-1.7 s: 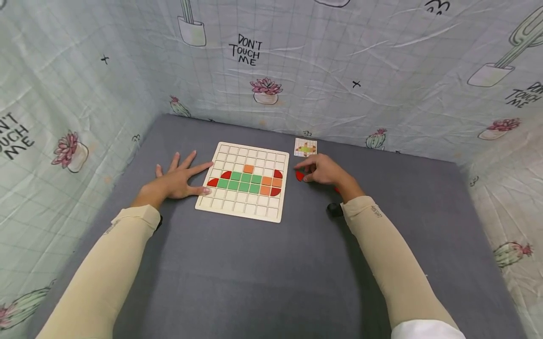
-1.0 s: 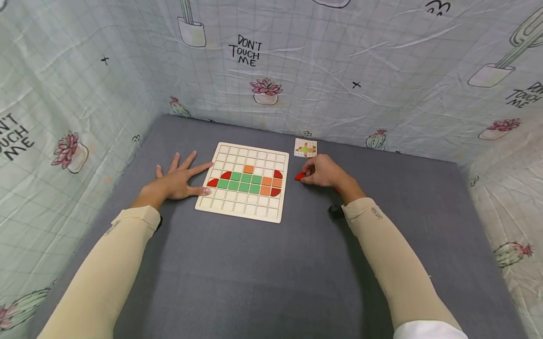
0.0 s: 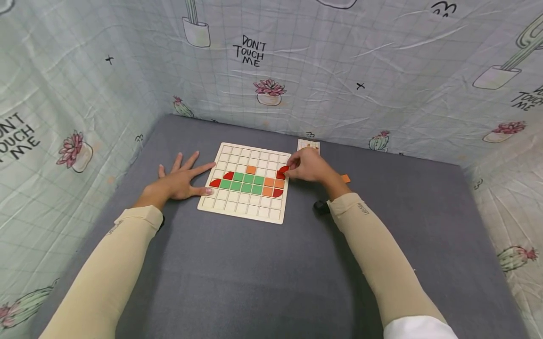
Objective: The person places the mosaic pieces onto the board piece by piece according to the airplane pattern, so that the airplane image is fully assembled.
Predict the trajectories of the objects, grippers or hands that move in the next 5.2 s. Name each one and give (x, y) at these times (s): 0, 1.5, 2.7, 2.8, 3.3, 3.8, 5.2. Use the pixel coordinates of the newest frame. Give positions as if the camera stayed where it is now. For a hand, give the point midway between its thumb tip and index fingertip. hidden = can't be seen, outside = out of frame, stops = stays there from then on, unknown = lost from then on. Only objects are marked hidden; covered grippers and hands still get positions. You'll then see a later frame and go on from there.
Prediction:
red quarter-circle mosaic piece: (283, 169) (261, 164) (256, 162) stops
right hand: (285, 172) (261, 166) (256, 164) (255, 164) (255, 163) (253, 163) (271, 160)

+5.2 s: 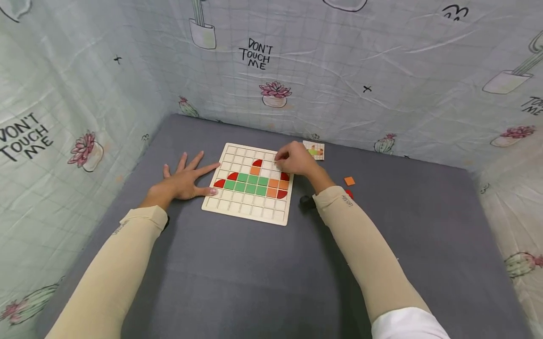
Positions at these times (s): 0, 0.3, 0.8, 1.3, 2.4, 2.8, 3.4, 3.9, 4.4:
orange square mosaic piece: (350, 181) (349, 181) (349, 181) (350, 181) (344, 183) (336, 182) (328, 184) (320, 186) (310, 187)
right hand: (276, 162) (303, 164) (349, 178) (350, 183) (346, 185) (337, 185) (329, 188) (321, 189) (309, 191)

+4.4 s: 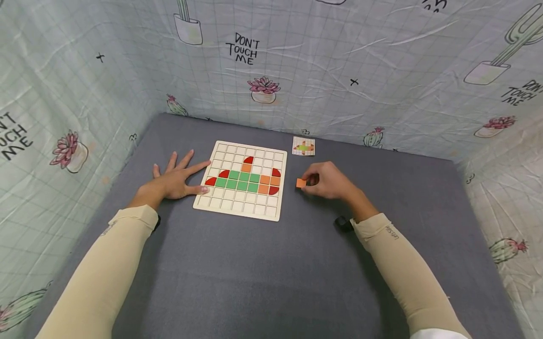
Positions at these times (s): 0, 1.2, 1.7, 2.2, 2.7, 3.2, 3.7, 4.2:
orange square mosaic piece: (301, 183) (259, 189) (241, 194) stops
right hand: (301, 186) (259, 192) (241, 196) (242, 199) (274, 183) (335, 184) (339, 190) (331, 190)

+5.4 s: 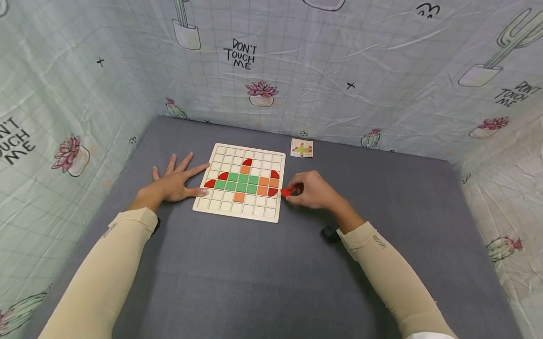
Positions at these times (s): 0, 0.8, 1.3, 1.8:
red quarter-circle mosaic piece: (286, 192) (246, 206) (238, 207) hidden
right hand: (286, 197) (248, 209) (240, 211) unknown

